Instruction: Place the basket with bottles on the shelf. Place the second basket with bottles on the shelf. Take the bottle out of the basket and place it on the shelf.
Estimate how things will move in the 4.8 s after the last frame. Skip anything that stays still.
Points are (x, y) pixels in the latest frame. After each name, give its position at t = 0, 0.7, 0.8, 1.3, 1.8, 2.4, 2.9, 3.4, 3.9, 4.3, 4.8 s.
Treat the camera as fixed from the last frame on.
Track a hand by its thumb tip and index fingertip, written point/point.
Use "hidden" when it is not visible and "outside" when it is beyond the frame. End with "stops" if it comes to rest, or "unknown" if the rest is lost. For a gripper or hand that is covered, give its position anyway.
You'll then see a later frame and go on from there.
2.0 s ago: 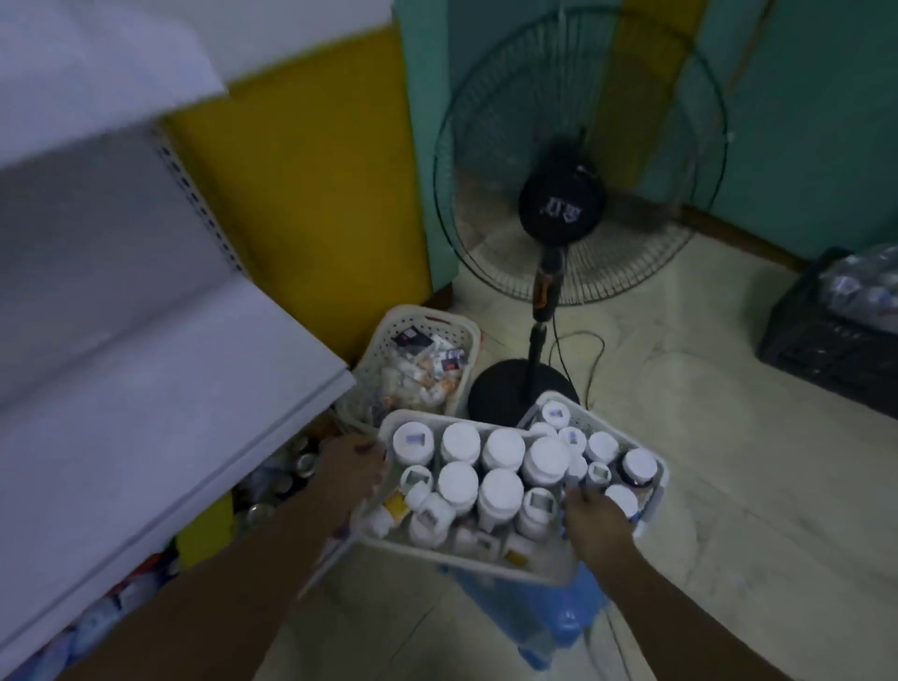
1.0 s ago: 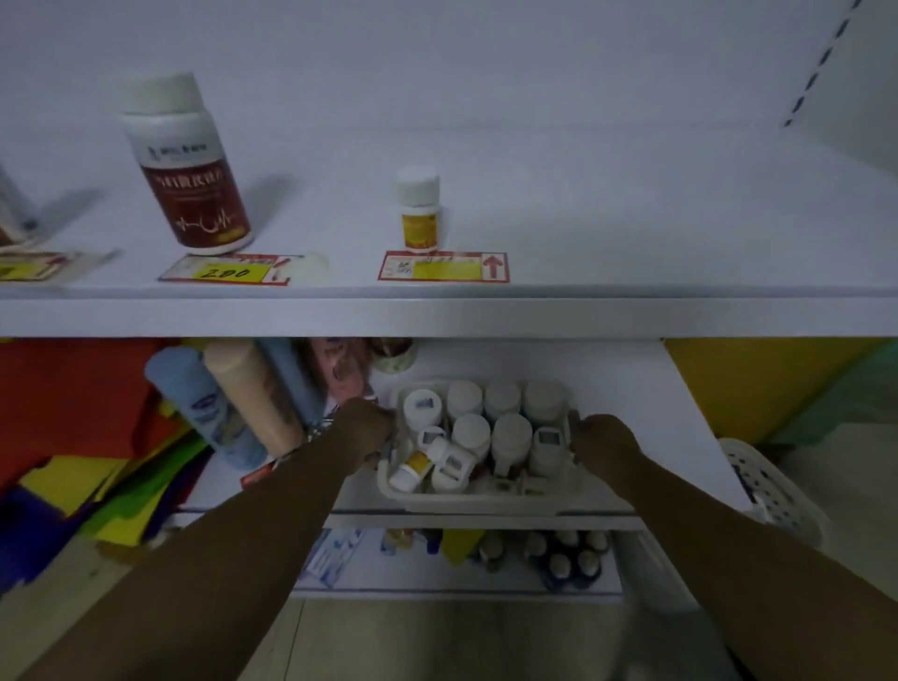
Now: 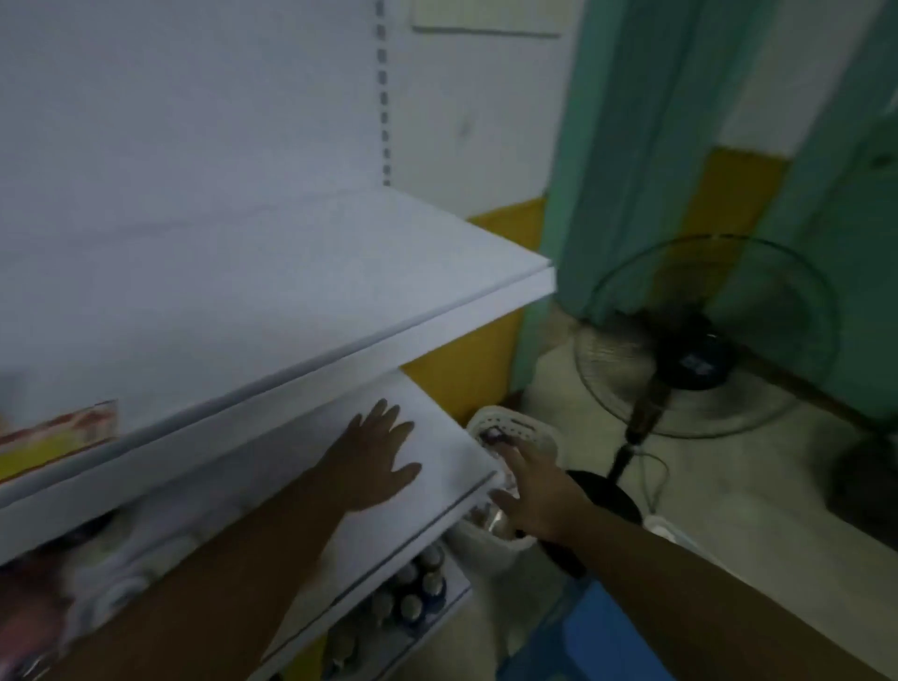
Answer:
white basket of dark and white bottles: (671, 534) (760, 573) (746, 577) (719, 593) (707, 550) (531, 497) (443, 468) (416, 445) (425, 446) stops
dark bottle with pink label: hidden (661, 564) (661, 564) (661, 564) (661, 564) (661, 564) (661, 564) (661, 564) (353, 514) (341, 500) (273, 554)
dark bottle with pink label: hidden (695, 598) (695, 598) (695, 598) (695, 598) (695, 598) (695, 598) (695, 598) (392, 493) (392, 470) (334, 494)
left hand: (419, 458)/(411, 413) (714, 555)/(694, 518) (704, 552)/(682, 512) (685, 568)/(650, 522) (667, 539)/(631, 496) (467, 474)/(386, 468) (401, 466)/(347, 458) (384, 467)/(366, 442) (389, 495)/(355, 463) (369, 475)/(350, 450) (306, 504)/(288, 487)
right hand: (489, 485)/(499, 433) (796, 603)/(803, 599) (784, 608)/(798, 608) (732, 611)/(772, 629) (725, 557)/(767, 553) (531, 453)/(540, 429) (465, 434)/(482, 412) (425, 426)/(445, 409) (402, 483)/(396, 452) (394, 442)/(388, 412) (335, 468)/(325, 430)

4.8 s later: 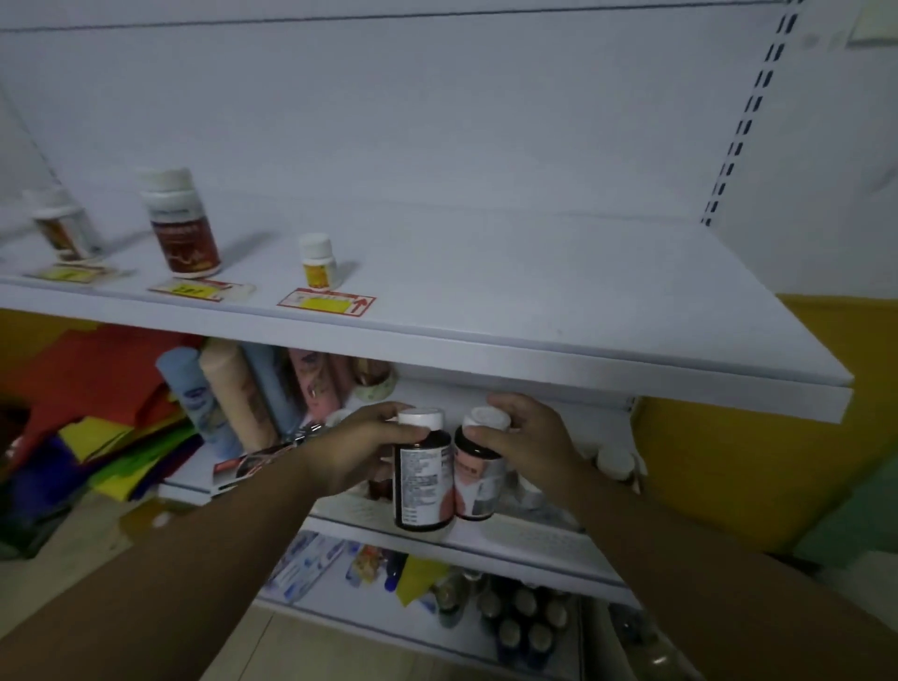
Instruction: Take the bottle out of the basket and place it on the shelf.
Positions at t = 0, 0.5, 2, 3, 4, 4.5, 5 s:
dark bottle with pink label: (422, 472) (170, 527) outside outside stops
dark bottle with pink label: (480, 465) (290, 467) outside outside outside stops
left hand: (427, 437)/(432, 421) (165, 476)/(182, 458) outside outside outside (227, 376)/(339, 278) (452, 491)/(488, 470)
right hand: (463, 430)/(479, 400) (199, 430)/(196, 414) outside outside outside (211, 512)/(338, 416) (479, 554)/(569, 510)

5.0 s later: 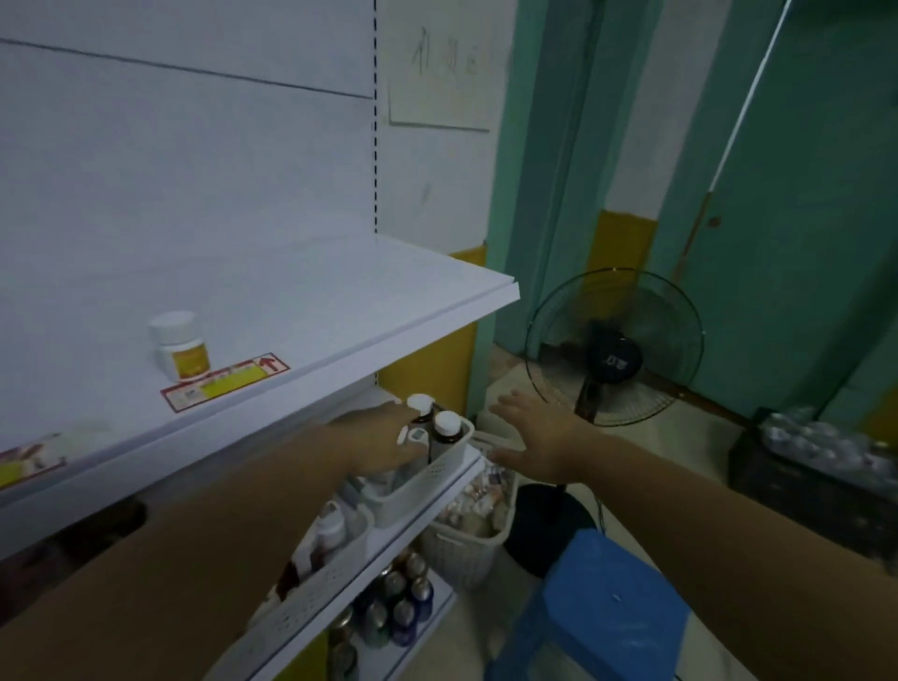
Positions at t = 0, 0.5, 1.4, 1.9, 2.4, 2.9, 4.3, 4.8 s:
dark bottle with pink label: (446, 433) (450, 422) (451, 406) (478, 435) (336, 525) outside hidden hidden
small white bottle with orange label: (417, 444) (423, 435) (419, 423) (429, 454) (191, 602) outside outside outside
left hand: (434, 444)/(426, 425) (415, 441)/(409, 423) (433, 416)/(416, 414) (421, 419)/(424, 407) (217, 503)/(210, 446) outside outside unknown
right hand: (485, 448)/(490, 396) (454, 440)/(445, 404) (443, 415)/(442, 393) (463, 408)/(448, 392) (291, 461)/(266, 418) outside unknown

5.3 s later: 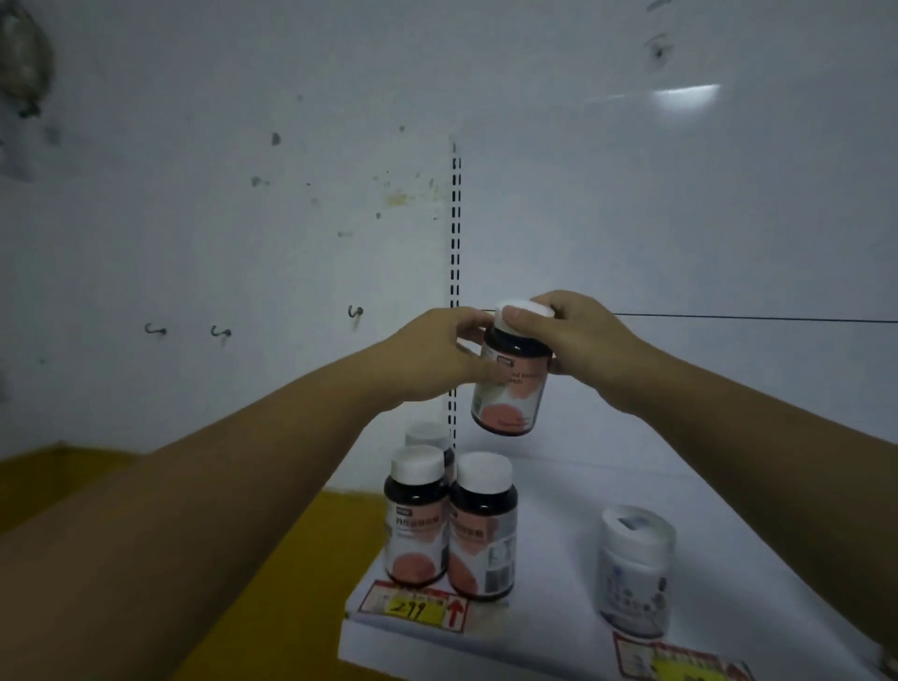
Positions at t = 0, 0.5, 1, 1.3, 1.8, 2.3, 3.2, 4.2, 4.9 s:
dark bottle with pink label: (511, 369) (483, 437) (487, 451) stops
left hand: (510, 369)/(512, 325) (457, 383)/(450, 366) (539, 368)/(522, 324) (864, 411)/(784, 336) unknown
right hand: (503, 307)/(507, 318) (457, 422)/(484, 434) (557, 424)/(567, 360) outside/(876, 407) unknown

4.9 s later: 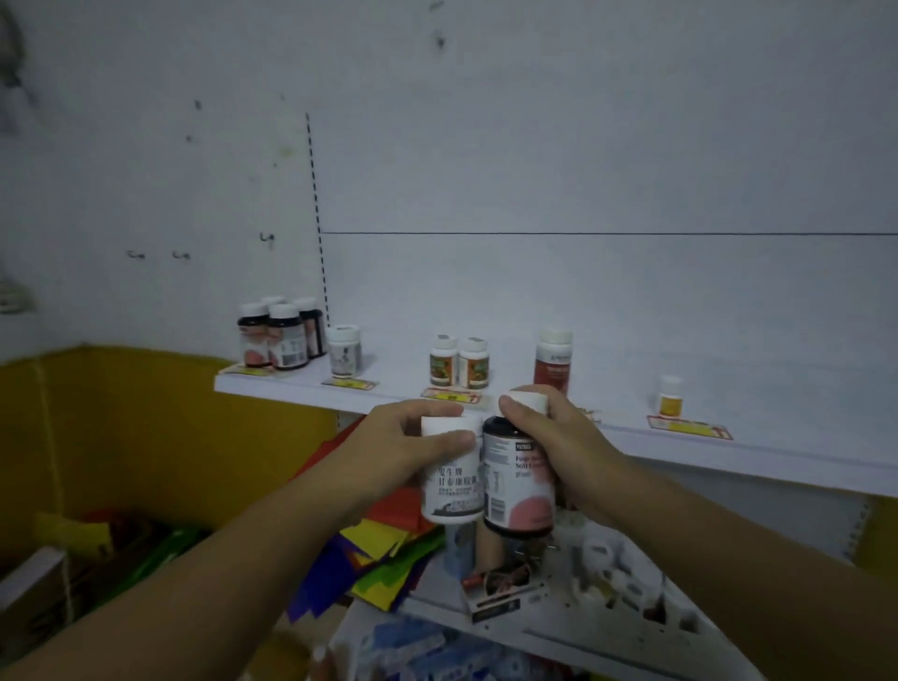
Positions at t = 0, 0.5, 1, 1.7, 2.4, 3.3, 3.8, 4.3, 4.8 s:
dark bottle with pink label: (518, 465) (445, 333) (420, 280) (385, 267) (304, 274) (297, 302) hidden hidden hidden
white bottle with pale label: (452, 469) (370, 329) (376, 314) (372, 353) stops
left hand: (473, 439)/(469, 410) (378, 311)/(373, 293) (385, 305)/(386, 290) (367, 318)/(373, 297) (267, 273)/(273, 270) (312, 254)/(325, 243) (402, 279)/(429, 262) (642, 549)/(690, 519) (726, 630)/(723, 614)
right hand: (496, 398)/(500, 395) (422, 278)/(434, 286) (396, 226)/(409, 239) (372, 217)/(382, 243) (289, 251)/(308, 250) (320, 274)/(342, 257) (405, 317)/(442, 288) (672, 566)/(760, 541) (835, 637)/(888, 623)

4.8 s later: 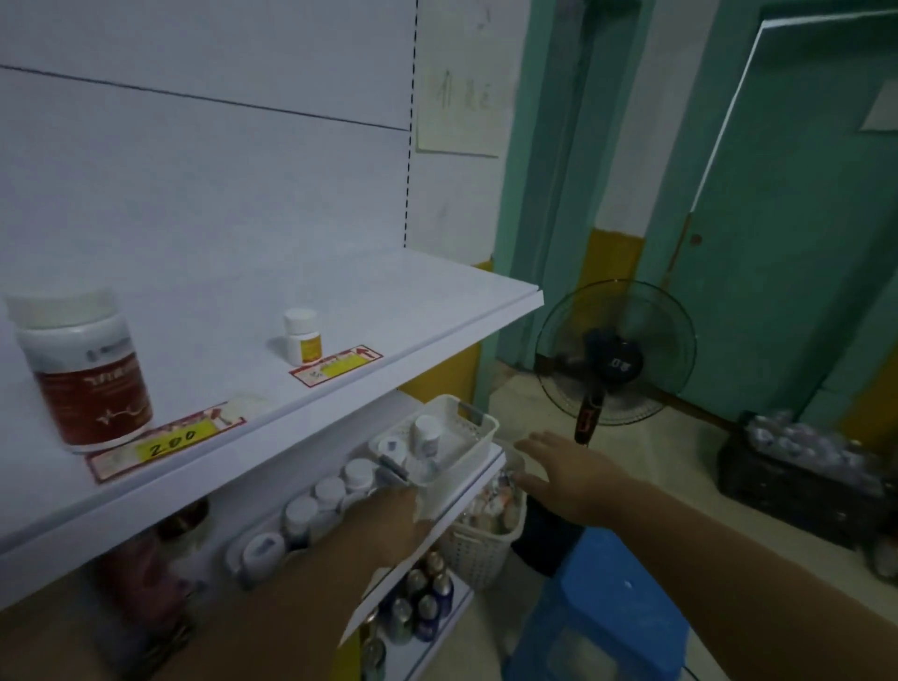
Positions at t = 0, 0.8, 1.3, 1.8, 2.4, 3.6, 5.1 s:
white bottle with pale label: (391, 452) (400, 444) (409, 438) (420, 472) outside hidden hidden
white bottle with pale label: (427, 437) (431, 428) (433, 425) (435, 457) outside hidden hidden
left hand: (434, 519)/(417, 506) (401, 450)/(384, 434) (411, 435)/(390, 435) (403, 457)/(391, 448) outside unknown
right hand: (509, 470)/(511, 434) (438, 437)/(435, 420) (421, 420)/(423, 417) (440, 423)/(415, 438) outside unknown

